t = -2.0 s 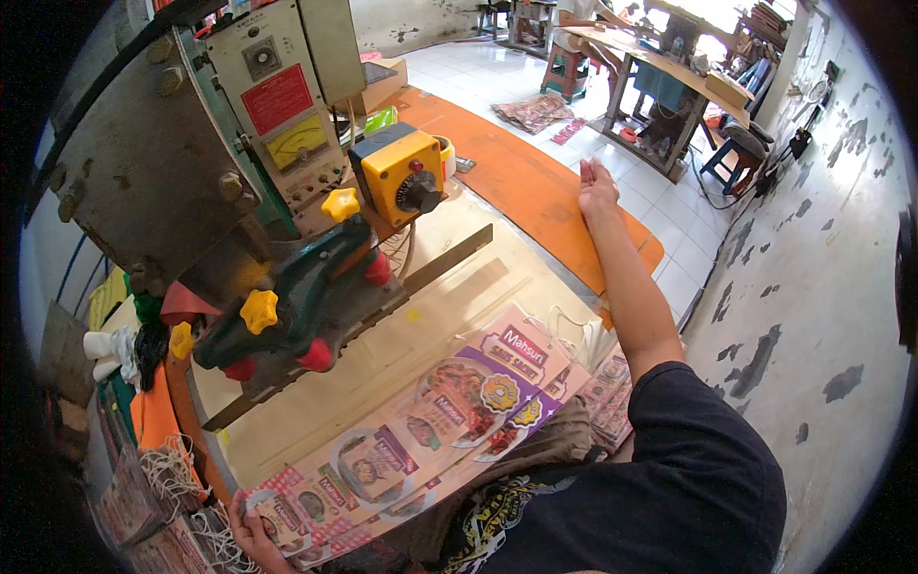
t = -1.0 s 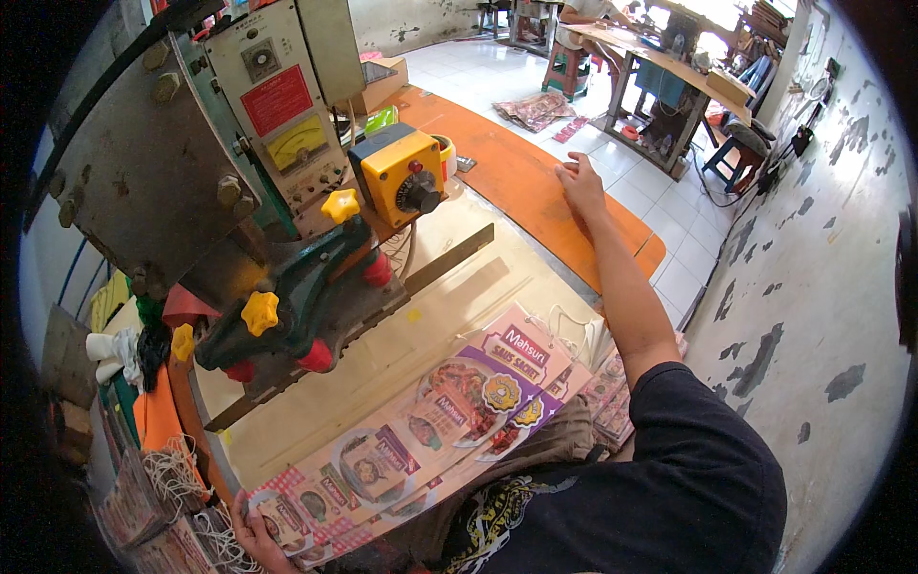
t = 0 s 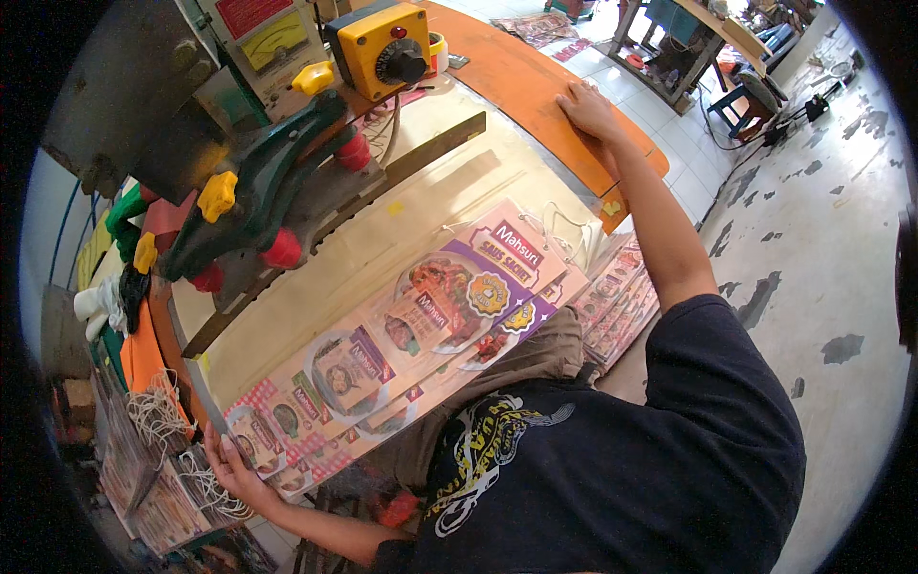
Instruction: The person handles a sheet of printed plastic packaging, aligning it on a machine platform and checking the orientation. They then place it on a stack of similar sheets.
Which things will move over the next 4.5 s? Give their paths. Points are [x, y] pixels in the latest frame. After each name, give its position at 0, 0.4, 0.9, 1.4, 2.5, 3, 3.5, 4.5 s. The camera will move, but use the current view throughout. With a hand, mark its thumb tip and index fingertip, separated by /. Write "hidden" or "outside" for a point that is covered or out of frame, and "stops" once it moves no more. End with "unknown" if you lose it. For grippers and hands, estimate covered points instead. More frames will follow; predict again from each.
stack of printed plastic packaging sheets: [393, 362] [388, 355] [402, 341] [393, 339] [375, 289] [371, 297] [386, 289] [359, 306]
left hand: [222, 443]/[207, 426] [227, 440]/[216, 426] [257, 446]/[255, 446] [245, 444]/[245, 447] [185, 438]/[186, 403] [191, 436]/[207, 431] [193, 433]/[209, 430] [203, 445]/[209, 408]
right hand: [561, 98]/[570, 89] [553, 213]/[568, 215] [539, 254]/[563, 245] [551, 238]/[546, 227] [581, 169]/[570, 164] [545, 194]/[537, 169] [607, 140]/[607, 139] [549, 181]/[538, 151]

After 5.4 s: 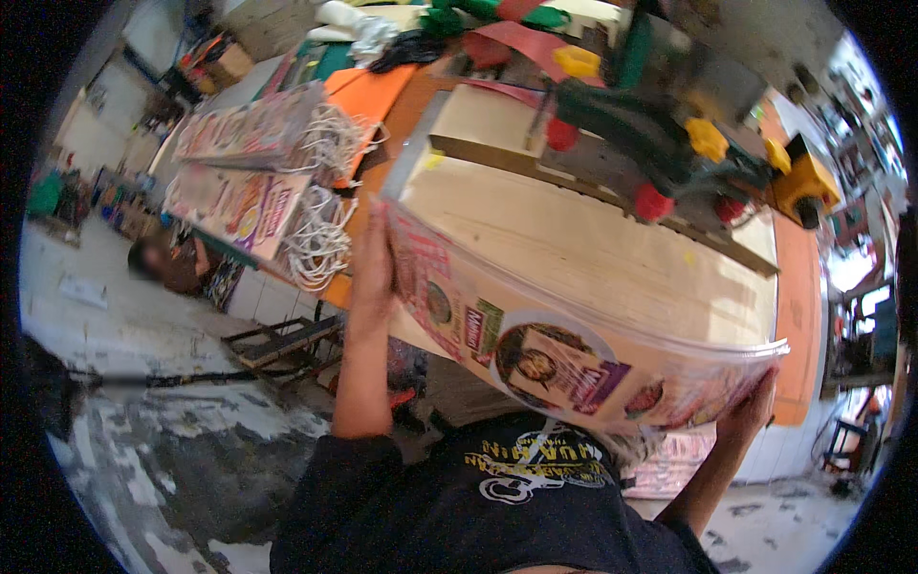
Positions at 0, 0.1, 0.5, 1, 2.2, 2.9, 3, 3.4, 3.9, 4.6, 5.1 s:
stack of printed plastic packaging sheets: [571, 370] [576, 354] [583, 315] [570, 322] [576, 326] [569, 328] [566, 331] [590, 342] [587, 348] [586, 339] [595, 337]
left hand: [369, 205]/[399, 213] [369, 208]/[398, 215] [398, 240]/[393, 216] [397, 231]/[387, 202] [418, 272]/[409, 246] [412, 266]/[404, 245] [411, 264]/[403, 245] [404, 260]/[393, 242] [399, 257]/[388, 239] [394, 256]/[386, 240] [409, 260]/[398, 238]
right hand: [772, 368]/[761, 347] [772, 370]/[759, 350] [773, 373]/[763, 359] [757, 347]/[758, 337] [736, 353]/[741, 340] [737, 360]/[741, 346] [736, 365]/[742, 351] [741, 381]/[743, 384] [735, 383]/[735, 391] [723, 383]/[729, 396] [721, 373]/[732, 380]

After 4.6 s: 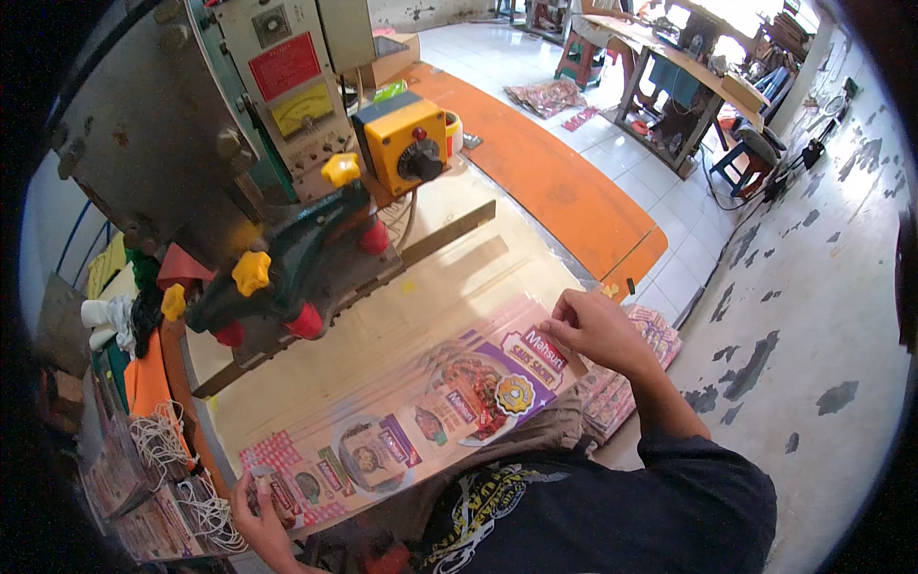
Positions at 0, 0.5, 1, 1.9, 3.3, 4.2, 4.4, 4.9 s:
left hand: [258, 485]/[246, 477] [260, 484]/[245, 473] [260, 486]/[249, 475] [250, 493]/[240, 481] [294, 457]/[273, 426] stops
right hand: [545, 328]/[566, 324] [533, 326]/[555, 313] [541, 322]/[558, 314] [538, 311]/[552, 305] [488, 356]/[483, 294] [489, 355]/[487, 297] [487, 357]/[487, 286] [487, 354]/[490, 287]

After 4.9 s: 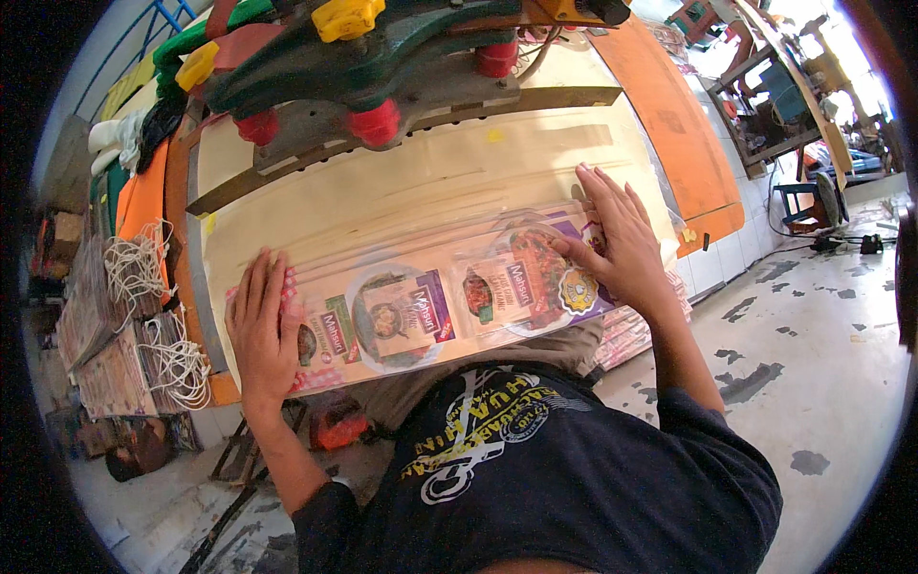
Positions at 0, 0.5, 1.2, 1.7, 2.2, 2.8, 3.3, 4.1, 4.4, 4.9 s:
left hand: [293, 302]/[279, 257] [300, 304]/[274, 253] [228, 338]/[207, 313] [225, 337]/[208, 308] [225, 335]/[213, 308] [222, 335]/[211, 311] [222, 334]/[211, 310] [214, 331]/[205, 311] [219, 330]/[209, 311] [224, 333]/[220, 320]
right hand: [560, 240]/[586, 172] [564, 233]/[579, 176] [634, 191]/[637, 164] [638, 213]/[646, 182] [632, 218]/[628, 192] [627, 214]/[623, 199] [626, 215]/[625, 200] [637, 216]/[639, 208] [639, 219]/[641, 225] [639, 219]/[643, 222]

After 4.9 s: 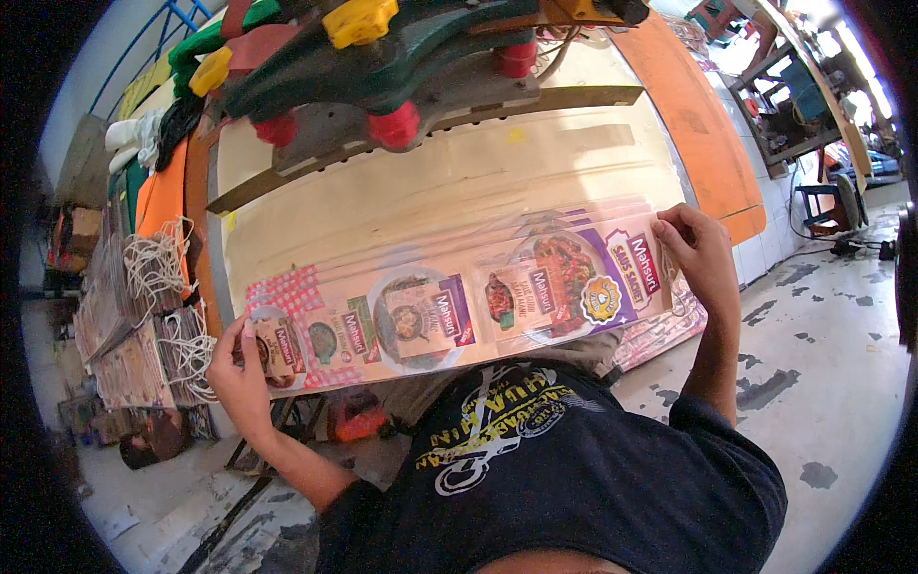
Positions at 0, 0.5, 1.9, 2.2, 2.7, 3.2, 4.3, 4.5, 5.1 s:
stack of printed plastic packaging sheets: [445, 298] [456, 295] [494, 245] stops
printed plastic packaging sheet with string loop: [129, 370] [129, 370] [129, 370] [129, 370] [134, 373] [159, 374] [227, 351] [252, 328] [337, 314]
left hand: [244, 330]/[241, 316] [249, 330]/[245, 319] [252, 338]/[233, 314] [183, 364]/[159, 354] [181, 381]/[165, 371] [236, 368]/[212, 371] [398, 464]/[421, 396] [280, 450]/[290, 355] [208, 407]/[206, 364]
right hand: [661, 224]/[664, 226] [663, 225]/[666, 228] [668, 198]/[671, 207] [676, 180]/[674, 175] [667, 190]/[659, 175] [561, 313]/[550, 289] [461, 328]/[428, 285] [526, 288]/[491, 245] [660, 234]/[630, 203]

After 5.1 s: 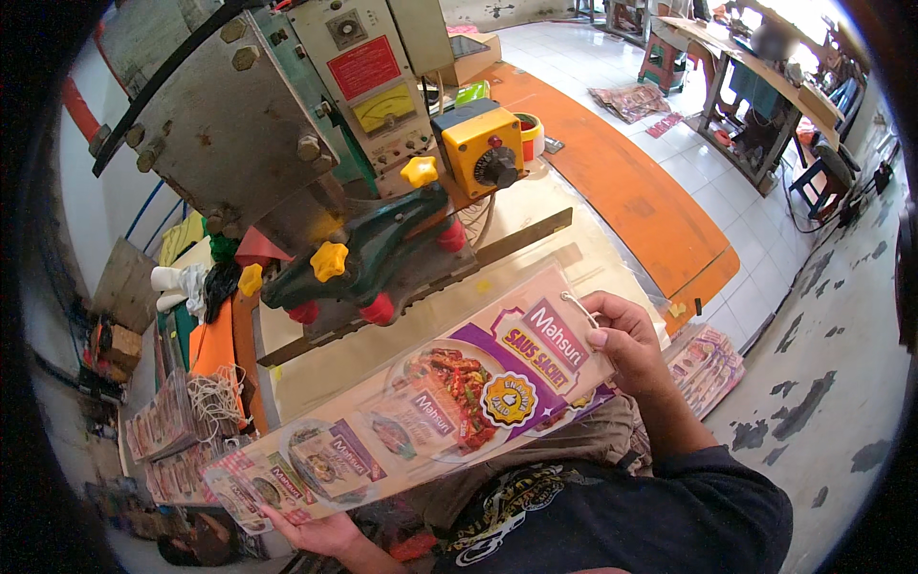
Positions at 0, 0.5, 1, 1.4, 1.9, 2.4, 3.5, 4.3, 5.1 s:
printed plastic packaging sheet with string loop: [370, 442] [394, 424] [423, 403] [390, 416] [401, 458] [403, 435] [395, 357] [411, 347] [413, 346]
left hand: [263, 507]/[262, 477] [250, 494]/[251, 469] [261, 469]/[260, 456] [260, 453]/[265, 439] [267, 455]/[275, 438] [276, 450]/[282, 438] [299, 384]/[299, 377] [288, 385]/[283, 373] [284, 388]/[282, 375]
right hand: [591, 334]/[566, 316] [599, 304]/[589, 313] [643, 268]/[632, 272] [640, 253]/[620, 260] [635, 254]/[613, 271] [634, 262]/[618, 272] [569, 256]/[568, 240] [560, 265]/[569, 256] [573, 260]/[567, 249]

